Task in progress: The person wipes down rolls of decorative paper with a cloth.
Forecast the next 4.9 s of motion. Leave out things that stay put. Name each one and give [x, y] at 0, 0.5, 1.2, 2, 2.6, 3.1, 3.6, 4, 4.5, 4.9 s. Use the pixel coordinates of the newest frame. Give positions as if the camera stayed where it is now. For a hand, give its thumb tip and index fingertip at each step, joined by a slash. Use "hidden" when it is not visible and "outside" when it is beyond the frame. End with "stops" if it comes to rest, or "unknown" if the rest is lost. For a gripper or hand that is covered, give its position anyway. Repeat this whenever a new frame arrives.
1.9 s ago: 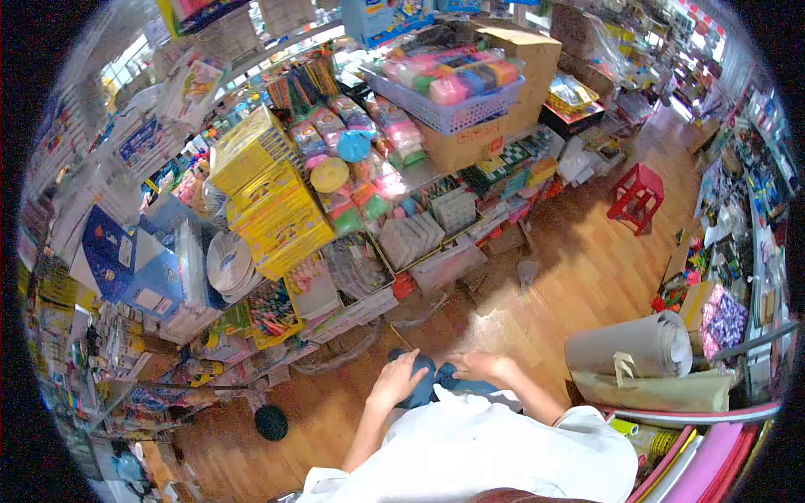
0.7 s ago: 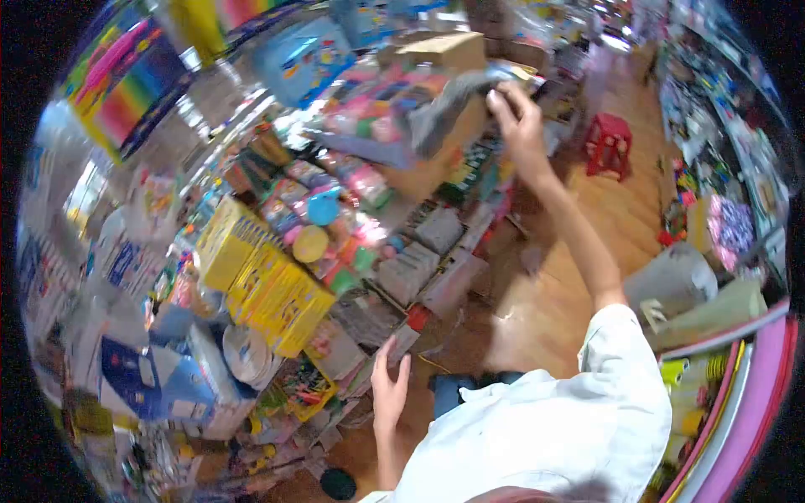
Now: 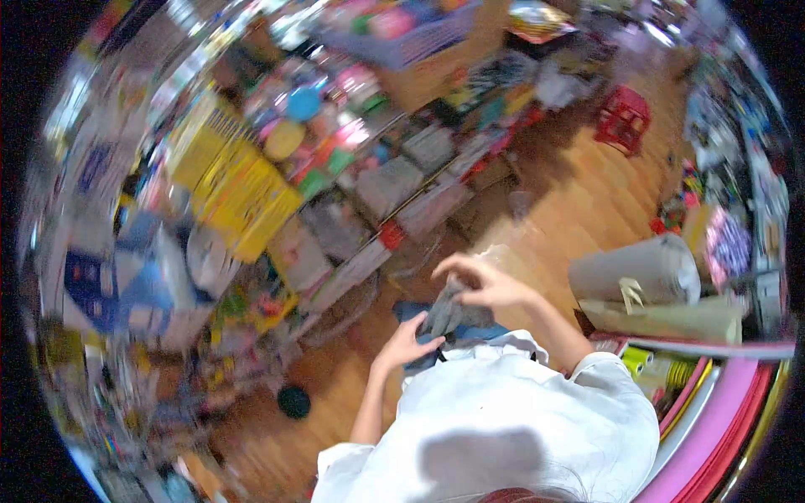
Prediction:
gray cleaning cloth: [449, 311] [388, 345] [364, 358] [322, 396] [268, 456] [256, 475] [228, 464] [225, 464] [207, 487] [188, 501]
left hand: [440, 337]/[436, 321] [345, 362]/[362, 339] [360, 398]/[356, 391] [328, 429]/[320, 421] [276, 466]/[270, 469] [264, 474]/[259, 478] [233, 475]/[226, 475] [242, 494]/[240, 496] outside [191, 501]/[187, 500]
right hand: [458, 300]/[439, 276] [403, 313]/[398, 324] [381, 310]/[385, 314] [331, 364]/[326, 363] [275, 440]/[263, 442] [247, 468]/[246, 467] [232, 460]/[231, 457] [220, 463]/[221, 460] [204, 486]/[205, 484] [176, 491]/[185, 497]

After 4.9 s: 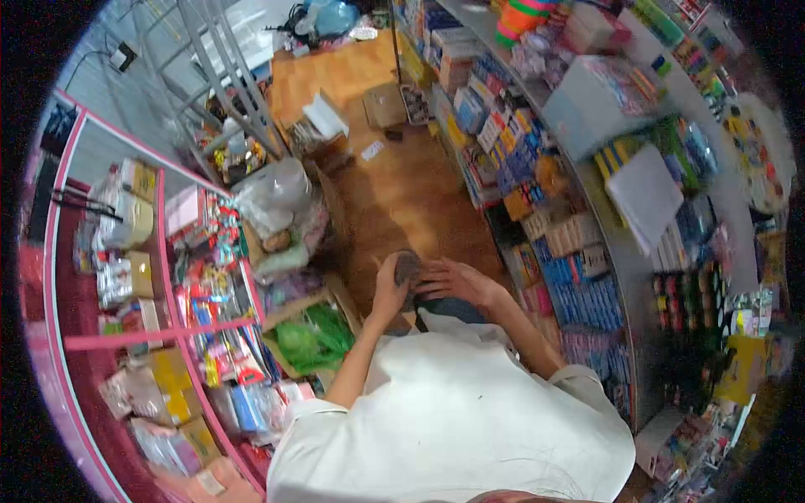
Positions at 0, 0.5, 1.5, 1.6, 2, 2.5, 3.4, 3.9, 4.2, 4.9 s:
gray cleaning cloth: [407, 269] hidden hidden hidden hidden hidden [417, 124] [426, 126] [431, 125] [415, 114]
small brown cardboard box: [384, 106] [384, 106] [384, 106] [384, 106] [384, 106] [383, 103] [356, 105] stops
white tray of small packets: [414, 103] [414, 103] [414, 103] [414, 103] [414, 103] [414, 103] [424, 113] [428, 112] [429, 110] [418, 104]
left hand: [406, 274]/[404, 252] [353, 208]/[343, 206] [333, 135]/[335, 136] [343, 112]/[344, 114] [388, 108]/[388, 101] [390, 119]/[394, 108] [415, 125]/[406, 125] [424, 129]/[423, 127] [427, 128]/[427, 126] [417, 114]/[420, 111]
right hand: [448, 254]/[423, 262] [413, 150]/[402, 157] [392, 137]/[396, 141] [392, 134]/[399, 137] [397, 126]/[408, 115] [409, 123]/[418, 112] [411, 122]/[421, 113] stops

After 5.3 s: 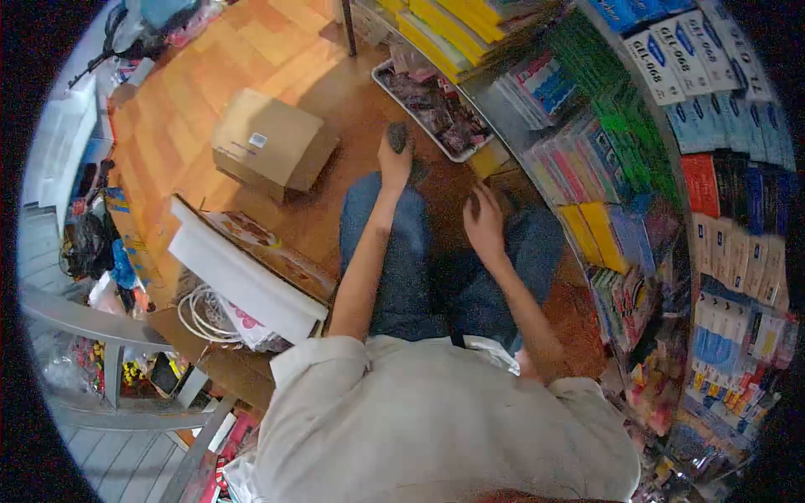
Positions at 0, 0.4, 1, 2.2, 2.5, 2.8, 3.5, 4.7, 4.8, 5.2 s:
gray cleaning cloth: [398, 137] [400, 149] [397, 156] [429, 127] [446, 129] [449, 150] [471, 138] [526, 206] [541, 201] [578, 204]
white tray of small packets: [431, 107] [431, 107] [431, 107] [434, 109] [434, 108] [450, 126] [457, 116] [533, 137] hidden hidden
yellow and white wrapped pack: [488, 158] [486, 157] [487, 158] [485, 210] [482, 214] [477, 214] [475, 217] [560, 166] [571, 208] [550, 218]
left hand: [414, 139]/[406, 128] [414, 146]/[405, 141] [403, 142]/[404, 140] [447, 131]/[436, 120] [453, 137]/[440, 121] [458, 158]/[440, 139] [479, 142]/[464, 123] [577, 235]/[601, 193] [598, 206]/[620, 155] [596, 214]/[607, 158]
right hand: [466, 207]/[479, 188] [456, 157]/[463, 155] [471, 155]/[472, 155] [481, 235]/[494, 220] [479, 239]/[494, 222] [477, 241]/[486, 225] [477, 239]/[488, 223] [556, 218]/[559, 194] [585, 242]/[583, 209] [556, 244]/[564, 216]

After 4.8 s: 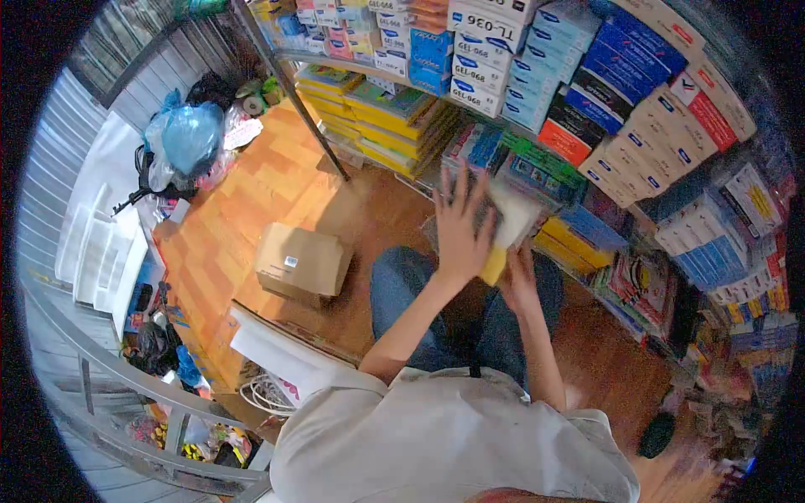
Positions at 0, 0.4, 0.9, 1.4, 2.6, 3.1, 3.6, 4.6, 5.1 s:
gray cleaning cloth: [443, 229] [468, 219] [527, 213] [521, 220] [682, 339] [687, 365] [658, 371] [646, 391] [639, 392]
yellow and white wrapped pack: [507, 229] [493, 243] [507, 266] [479, 278] [612, 351] [617, 384] [628, 371] [734, 372] [735, 368]
left hand: [493, 213]/[480, 171] [489, 219]/[471, 178] [516, 215]/[524, 218] [491, 210]/[518, 211] [676, 349]/[664, 346] [698, 363]/[685, 352] [661, 386]/[649, 369] [649, 399]/[647, 389] [639, 401]/[637, 392]
right hand: [514, 246]/[519, 226] [498, 259]/[507, 238] [560, 293]/[555, 274] [542, 298]/[526, 278] [666, 396]/[663, 372] [668, 422]/[667, 397] [669, 416]/[669, 402] [741, 408]/[739, 402] [749, 394]/[746, 396]

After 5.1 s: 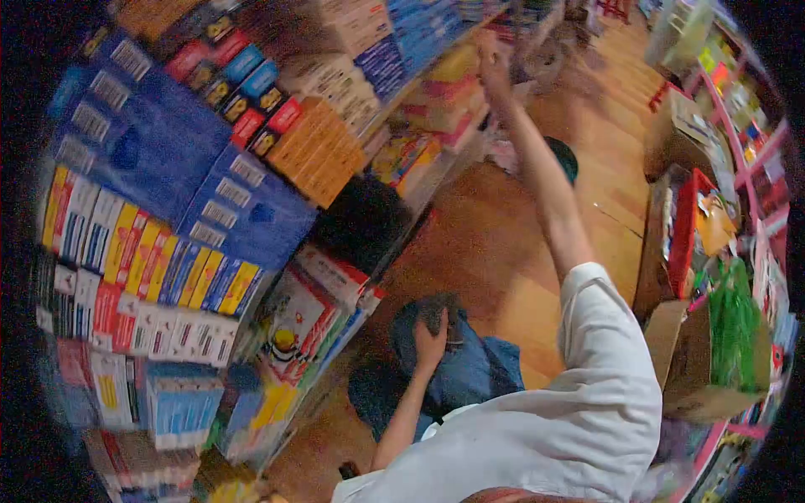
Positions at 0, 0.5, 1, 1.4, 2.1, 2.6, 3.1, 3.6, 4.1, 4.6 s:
gray cleaning cloth: [434, 313] [449, 329] [564, 406] [624, 422] hidden hidden hidden hidden hidden [706, 66]
left hand: [445, 316]/[436, 312] [455, 333]/[449, 318] [565, 407]/[577, 391] [622, 428]/[626, 410] unknown
right hand: [477, 51]/[485, 52] [471, 302]/[458, 309] [569, 404]/[581, 401] [632, 428]/[639, 422] [604, 479]/[612, 467] [685, 441]/[688, 422] [718, 362]/[714, 361] [731, 260]/[730, 260] [736, 156]/[735, 155] [708, 66]/[708, 66]

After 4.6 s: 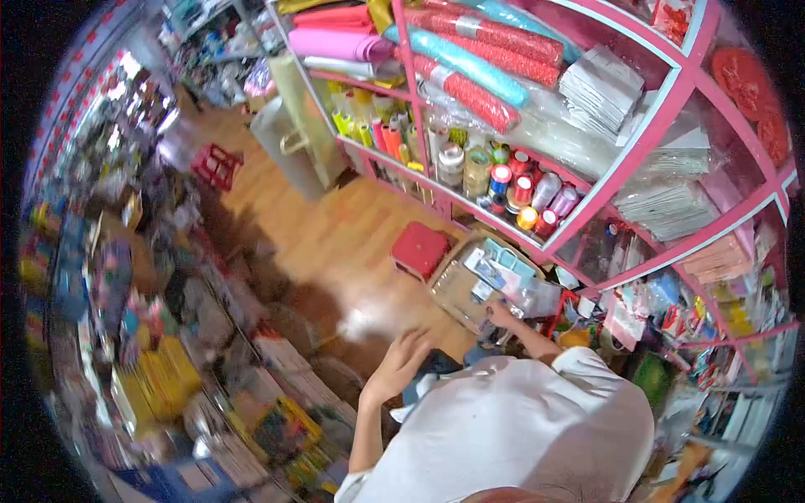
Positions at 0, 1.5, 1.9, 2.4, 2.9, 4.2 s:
gray cleaning cloth: [491, 327] [519, 66] [551, 100] [519, 213] [501, 129] [388, 134]
light blue glitter paper roll: [455, 60] [462, 49] [495, 66] [471, 167] [465, 182] [478, 177]
left hand: [428, 349]/[428, 330] [463, 98]/[474, 112] [458, 85]/[463, 98] [383, 83]/[422, 97] [371, 127]/[383, 125] [367, 121]/[380, 123]
right hand: [486, 315]/[481, 309] [487, 62]/[498, 41] [531, 88]/[549, 70] [503, 218]/[530, 189] [502, 133]/[534, 102] [398, 134]/[423, 113]

